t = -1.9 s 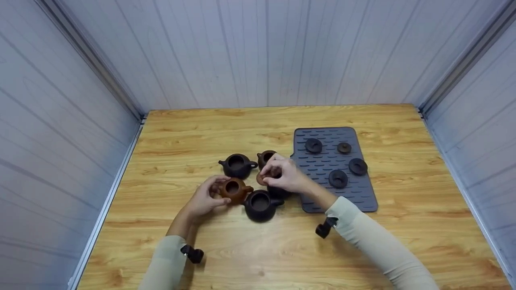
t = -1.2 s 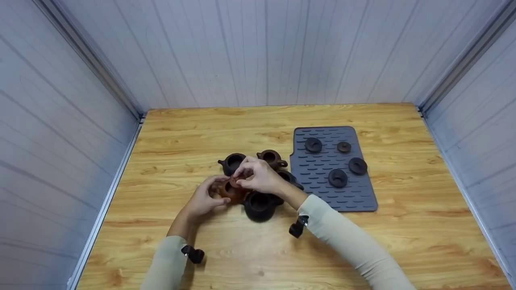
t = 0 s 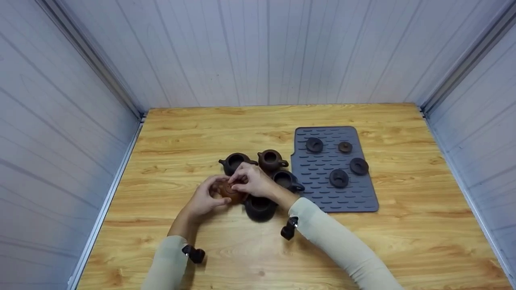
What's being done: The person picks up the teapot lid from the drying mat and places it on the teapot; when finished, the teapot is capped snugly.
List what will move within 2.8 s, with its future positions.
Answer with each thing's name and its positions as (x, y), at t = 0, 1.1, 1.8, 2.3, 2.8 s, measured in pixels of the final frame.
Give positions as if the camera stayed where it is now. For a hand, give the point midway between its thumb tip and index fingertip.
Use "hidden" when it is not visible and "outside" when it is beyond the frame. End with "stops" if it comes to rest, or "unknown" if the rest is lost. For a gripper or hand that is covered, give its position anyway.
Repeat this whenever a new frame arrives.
left hand: (228, 188) (220, 167) (230, 162) stops
right hand: (228, 185) (234, 186) (238, 190) (250, 183) (272, 167)

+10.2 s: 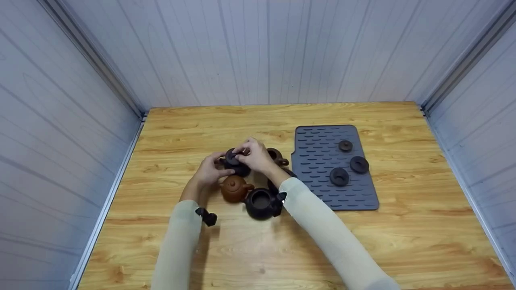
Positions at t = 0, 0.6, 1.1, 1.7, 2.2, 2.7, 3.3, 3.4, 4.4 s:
left hand: (230, 160) (229, 160) (230, 160) (230, 160) (230, 160) (230, 160) (230, 160) (231, 160) (254, 146)
right hand: (232, 154) (233, 156) (233, 157) (233, 156) (233, 156) (238, 157) (256, 152) (260, 151) (300, 141)

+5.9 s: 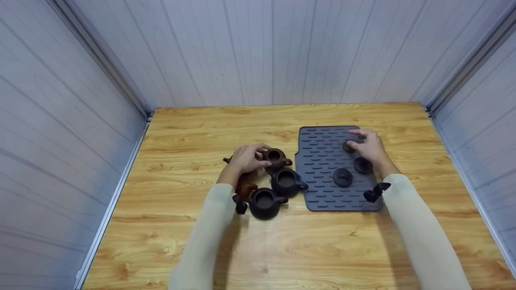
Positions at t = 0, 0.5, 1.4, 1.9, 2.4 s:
small dark brown teapot lid: (349, 146) (348, 146) (349, 147) (346, 148) (339, 150)
right hand: (346, 135) (345, 141) (344, 144) (341, 146) (334, 147)

